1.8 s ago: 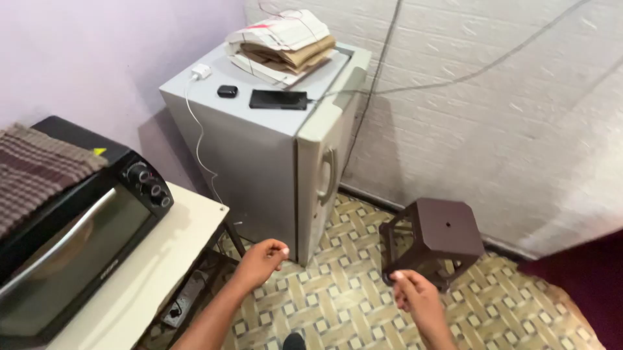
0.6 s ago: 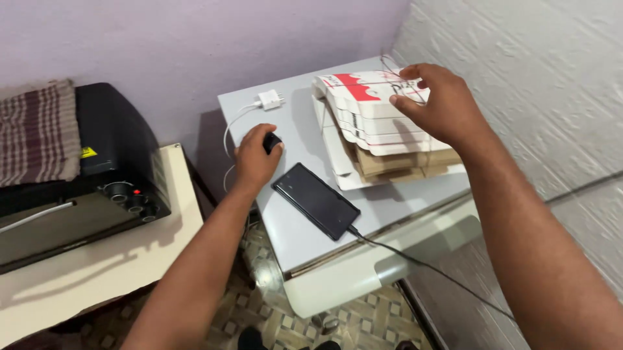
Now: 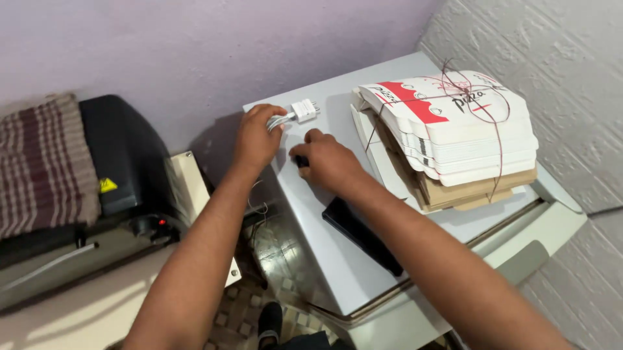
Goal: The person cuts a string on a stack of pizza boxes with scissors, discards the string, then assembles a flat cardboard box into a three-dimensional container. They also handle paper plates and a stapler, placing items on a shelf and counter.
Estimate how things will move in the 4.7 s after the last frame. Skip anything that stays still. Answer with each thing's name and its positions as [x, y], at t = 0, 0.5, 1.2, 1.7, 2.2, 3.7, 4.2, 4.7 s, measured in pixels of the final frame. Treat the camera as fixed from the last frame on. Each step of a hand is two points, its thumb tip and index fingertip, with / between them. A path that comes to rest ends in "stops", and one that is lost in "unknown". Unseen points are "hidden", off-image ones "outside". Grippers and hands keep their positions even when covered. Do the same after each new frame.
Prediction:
black smartphone: [360, 236] [360, 225] [340, 238] [341, 236] [342, 234] [349, 234] [353, 243] [373, 257]
black earbud case: [301, 160] [308, 140] stops
stack of flat white pizza boxes: [453, 122] [453, 122] [444, 135] [445, 131] [460, 126] [457, 119] [454, 128] hidden
left hand: [281, 127]/[284, 113] [324, 127]/[325, 111] [435, 116]/[440, 97] [448, 117]/[443, 111] [454, 116]/[457, 89] [458, 117]/[457, 87] [457, 122]/[457, 85] unknown
right hand: [301, 174]/[291, 154] [357, 232]/[372, 210] [340, 272]/[358, 231] [368, 242]/[368, 220] [350, 277]/[358, 219] [349, 261]/[361, 204] [355, 290]/[389, 223] outside

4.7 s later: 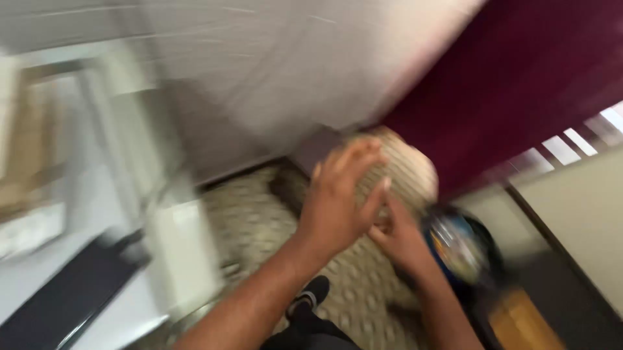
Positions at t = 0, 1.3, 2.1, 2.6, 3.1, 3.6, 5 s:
small black-handled knife: hidden outside [339, 217] [172, 142] outside outside hidden
left hand: [382, 182]/[380, 158] outside [328, 224]/[318, 212] outside outside outside outside
right hand: [365, 226]/[377, 191] outside [340, 232]/[335, 212] [207, 159]/[181, 148] [28, 27]/[4, 16] outside outside

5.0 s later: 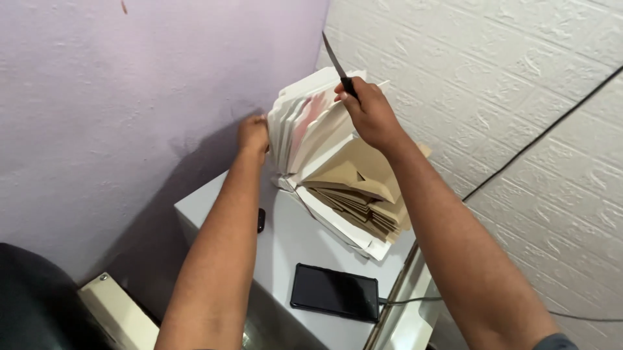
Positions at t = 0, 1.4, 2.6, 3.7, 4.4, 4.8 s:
stack of flat white pizza boxes: [310, 122] [295, 122] [295, 122] hidden hidden hidden
small black-handled knife: [343, 76] [378, 189] hidden outside outside outside
thin red string: [277, 175] [266, 167] [105, 258] hidden hidden outside
left hand: [267, 116]/[275, 122] [244, 158]/[251, 159] [32, 160]/[78, 194] outside unknown
right hand: [342, 94]/[340, 94] [362, 211]/[377, 172] [318, 210]/[320, 194] outside outside outside

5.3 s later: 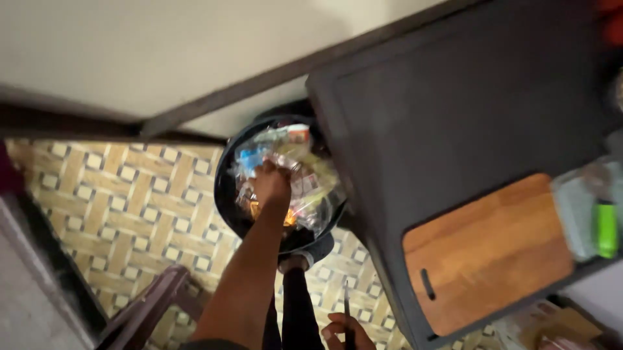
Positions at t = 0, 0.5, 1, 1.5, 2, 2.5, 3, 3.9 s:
small black-handled knife: [348, 311] [340, 274] hidden hidden hidden hidden hidden hidden
left hand: [285, 177]/[287, 174] [284, 201]/[283, 183] [275, 181]/[278, 168] [249, 196]/[256, 183] [264, 197]/[265, 189] [235, 195]/[228, 178] [232, 193]/[224, 173] [297, 196]/[314, 180]
right hand: [334, 330]/[333, 318] [332, 277]/[334, 253] [302, 192]/[299, 183] [298, 164]/[302, 168] [265, 195]/[268, 180] [273, 181]/[275, 180] [285, 182]/[282, 179] [297, 219]/[296, 203]

